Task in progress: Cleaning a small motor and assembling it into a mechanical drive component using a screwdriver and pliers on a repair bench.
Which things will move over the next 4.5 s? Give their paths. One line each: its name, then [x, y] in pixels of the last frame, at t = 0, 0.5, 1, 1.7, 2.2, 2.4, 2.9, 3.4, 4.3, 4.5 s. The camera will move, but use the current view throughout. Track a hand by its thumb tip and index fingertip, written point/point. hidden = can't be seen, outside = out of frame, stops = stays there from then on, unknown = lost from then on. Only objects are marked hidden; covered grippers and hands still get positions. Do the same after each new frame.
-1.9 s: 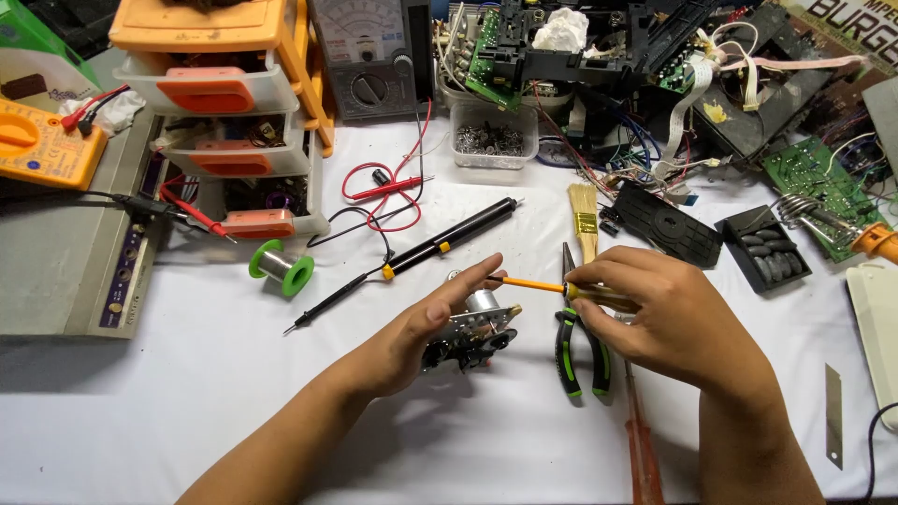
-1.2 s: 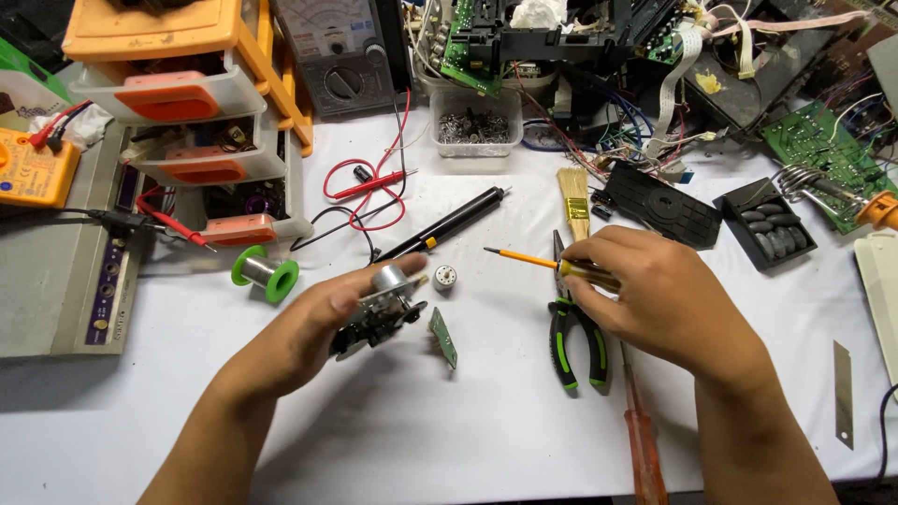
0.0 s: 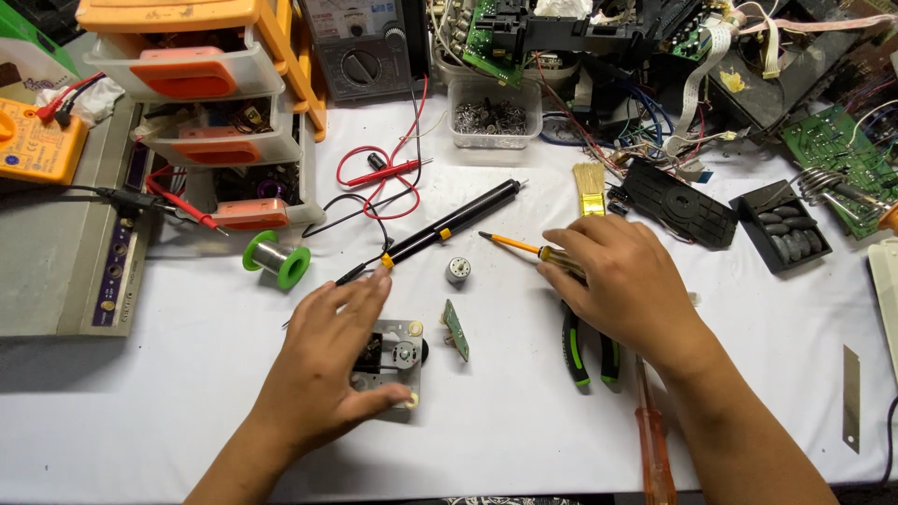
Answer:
yellow screwdriver with orange shaft: [543, 252] [505, 255] stops
small silver cylindrical motor: [457, 271] [457, 271] [457, 271] [457, 271] [455, 261] [428, 232] [375, 206] [389, 216] [449, 266] [453, 268]
crumpled white tissue: [561, 7] [561, 7] [561, 7] [561, 7] [561, 7] [561, 7] outside outside hidden hidden
left hand: [413, 397]/[386, 283] [502, 294]/[533, 292] [519, 298]/[505, 299] [443, 297]/[453, 244] [451, 279]/[453, 250] [430, 257]/[428, 221] [394, 225]/[378, 193] [409, 236]/[396, 200] [455, 290]/[453, 244] [460, 290]/[453, 246]
right hand: [545, 267]/[549, 239] [519, 295]/[524, 263] [513, 279]/[509, 266] [511, 285]/[507, 287] [501, 302]/[500, 304] [522, 267]/[526, 269] [563, 5]/outside outside [484, 265]/[465, 261] [480, 268]/[460, 269]

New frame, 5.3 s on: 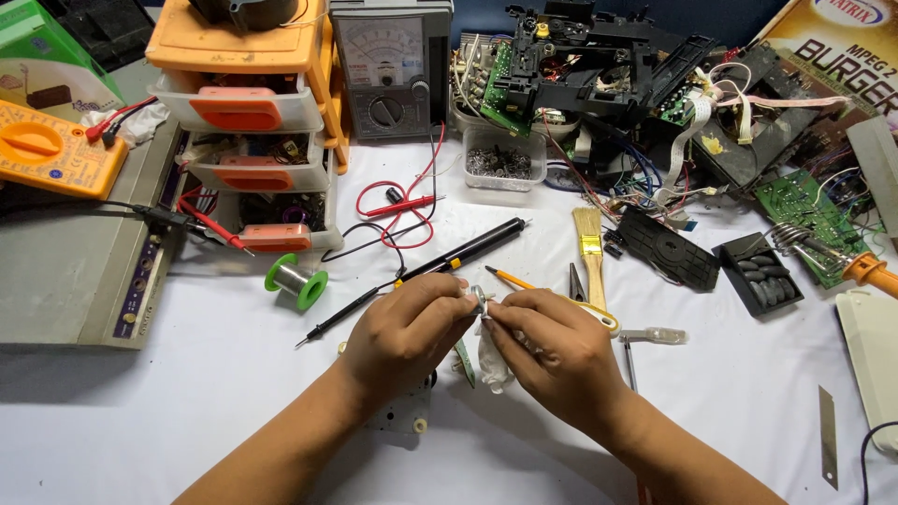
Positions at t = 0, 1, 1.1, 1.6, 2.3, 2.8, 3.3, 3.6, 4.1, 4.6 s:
small silver cylindrical motor: [474, 299] [484, 306] [480, 298] [484, 300] [477, 299] [486, 302] [487, 304] [451, 270] [424, 242] [444, 269]
crumpled white tissue: [494, 353] [489, 360] [487, 346] [488, 304] [500, 321] [508, 316] [515, 331] [541, 222] [571, 64] [571, 64]
left hand: [470, 304]/[463, 305] [479, 313]/[479, 321] [473, 306]/[476, 312] [476, 308]/[483, 304] [481, 307]/[481, 298] [489, 324]/[484, 287] [486, 323]/[485, 287] [449, 288]/[453, 253] [427, 262]/[428, 226] [443, 289]/[448, 249]
right hand: [491, 322]/[492, 312] [499, 317]/[494, 300] [507, 314]/[505, 299] [511, 307]/[502, 292] [516, 302]/[510, 301] [507, 301]/[503, 290] [512, 304]/[507, 294] [577, 214]/[571, 202] [560, 117]/[562, 95] [513, 325]/[518, 331]

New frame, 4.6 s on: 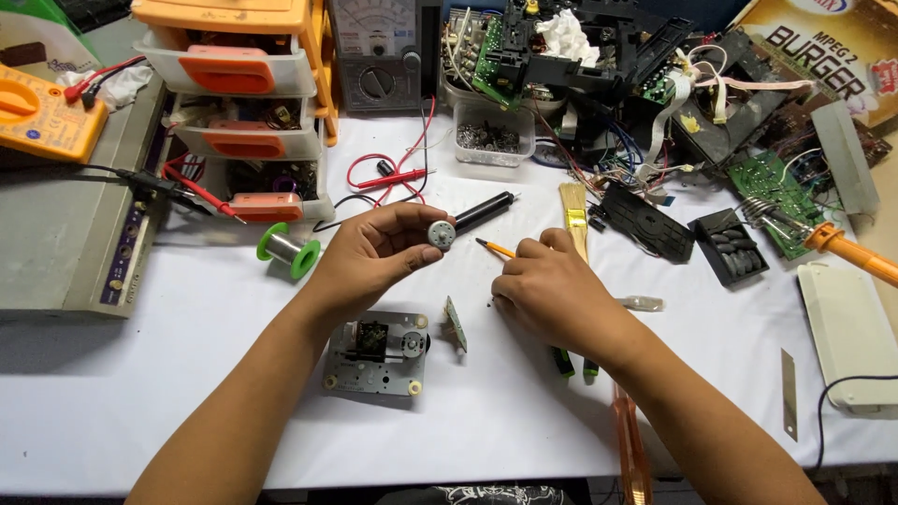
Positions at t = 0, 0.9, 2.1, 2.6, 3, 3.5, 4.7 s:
small silver cylindrical motor: [441, 234] [473, 280] [479, 284] stops
tiny dark screw: [488, 306] [497, 275] hidden hidden [500, 281] [495, 287] hidden
left hand: [440, 254]/[444, 216] [471, 299]/[479, 262] [476, 299]/[488, 269] [474, 299]/[488, 268] [477, 303]/[487, 270] [474, 302]/[484, 269] [479, 295]/[488, 263]
right hand: [504, 293]/[510, 298] [504, 274]/[503, 279] [494, 278]/[493, 285] [497, 283]/[493, 283] [509, 277]/[503, 280] [505, 278]/[498, 280] [501, 277]/[495, 280]

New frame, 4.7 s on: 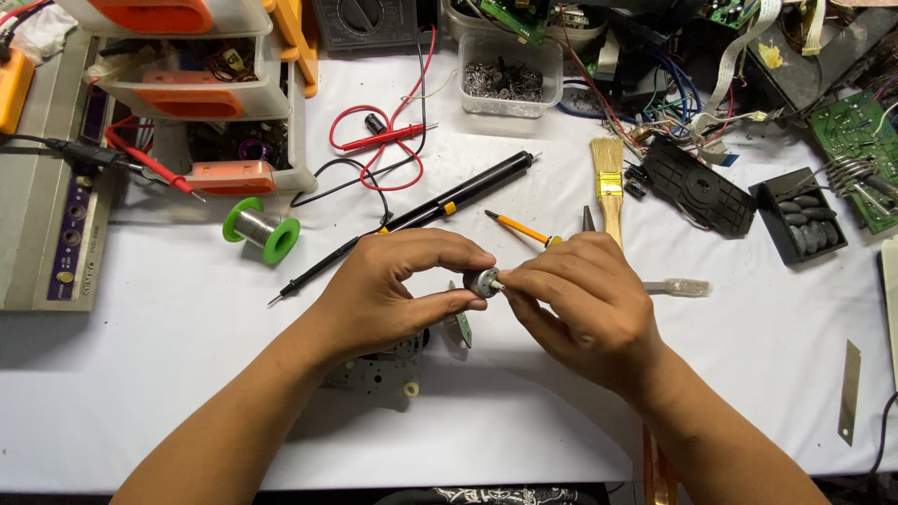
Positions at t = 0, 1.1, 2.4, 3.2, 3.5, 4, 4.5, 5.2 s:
yellow screwdriver with orange shaft: [549, 240] [549, 240] [549, 240] [549, 240] [539, 238] [539, 248] stops
small silver cylindrical motor: [484, 282] [486, 293] [440, 242] [419, 243] [368, 208] [367, 223] [371, 231] [369, 238]
left hand: [482, 298]/[493, 260] [485, 310]/[496, 276] [436, 246]/[467, 238] [475, 263]/[451, 252] [432, 217]/[399, 210] [441, 223]/[400, 224] [444, 231]/[403, 236] [446, 240]/[403, 247]
right hand: [510, 276]/[500, 282] [507, 285]/[508, 292] [540, 259]/[536, 267] [506, 264]/[509, 237] [552, 259]/[542, 239] [553, 256]/[529, 241] [543, 257]/[520, 246] [543, 254]/[518, 247]

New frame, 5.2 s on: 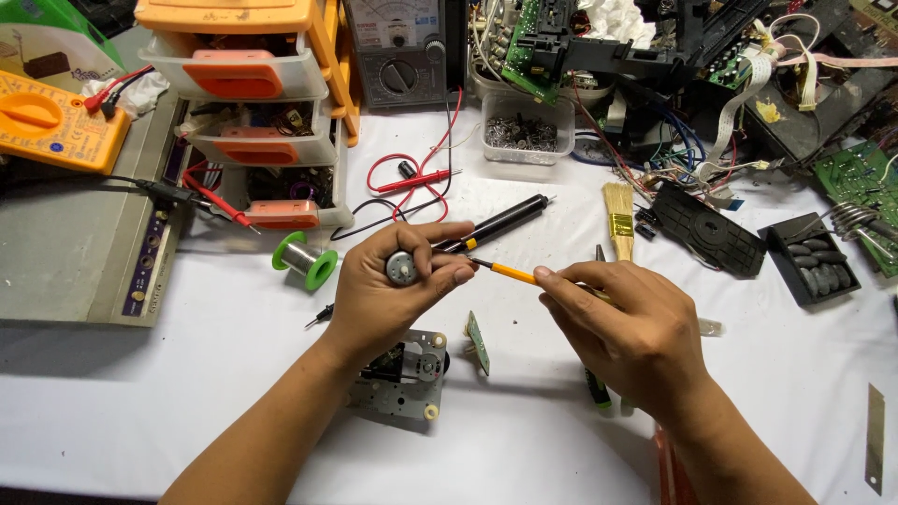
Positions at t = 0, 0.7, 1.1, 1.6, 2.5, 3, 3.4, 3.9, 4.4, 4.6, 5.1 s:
yellow screwdriver with orange shaft: [546, 281] [581, 278] [574, 277] [571, 279] [567, 282] [560, 285] [559, 285] [560, 285] [550, 288] stops
small silver cylindrical motor: [401, 268] [442, 246] [452, 256] [456, 261] [457, 265] [454, 264] [454, 265] [447, 262] [425, 263] stops
left hand: [468, 271]/[430, 277] [437, 254]/[461, 207] [450, 268]/[463, 245] [457, 275]/[470, 251] [459, 279]/[472, 252] [457, 276]/[469, 253] [458, 277]/[470, 254] [452, 270]/[466, 251] [459, 264]/[462, 257] [460, 264]/[460, 264] [464, 269]/[466, 268]
right hand: [555, 286]/[532, 278] [583, 286]/[571, 268] [569, 287]/[560, 282] [566, 290]/[560, 283] [568, 291]/[556, 284] [565, 291]/[556, 286] [565, 291]/[558, 288] [567, 293]/[560, 290] [564, 294]/[555, 292] stops

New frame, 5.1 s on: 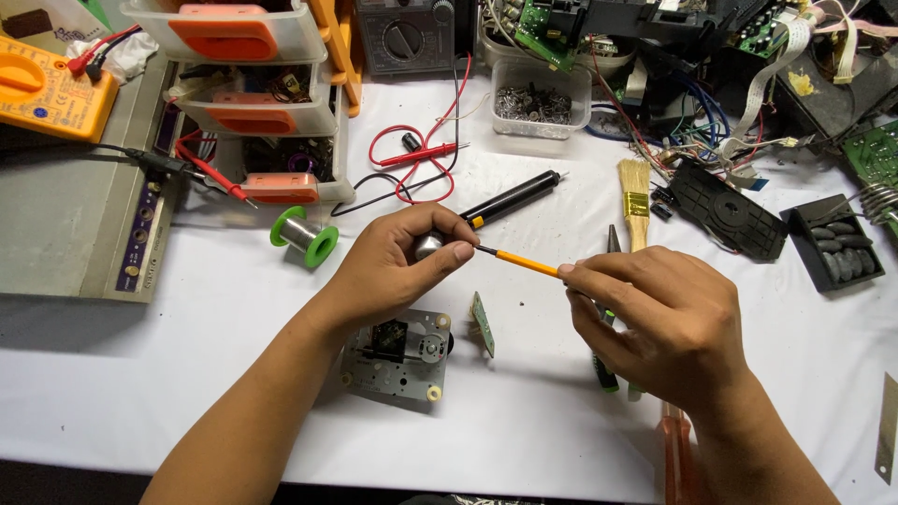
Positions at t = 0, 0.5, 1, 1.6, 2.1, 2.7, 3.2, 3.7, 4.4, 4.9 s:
small silver cylindrical motor: [428, 247] [427, 248] [428, 251] [438, 226] [444, 230] [453, 230] stops
left hand: [469, 248]/[471, 247] [470, 251]/[475, 247] [471, 251]/[476, 248] [427, 228]/[458, 176] [432, 225]/[461, 188] [445, 228]/[460, 215] [455, 234]/[465, 220] [459, 238]/[466, 224] stops
right hand: [572, 281]/[565, 277] [573, 282]/[563, 278] [567, 281]/[561, 281] [574, 273]/[568, 276] [573, 270]/[570, 273] [574, 269]/[572, 272] [573, 269]/[570, 272] [573, 267]/[570, 273] [563, 287]/[578, 267] [554, 312]/[566, 255]

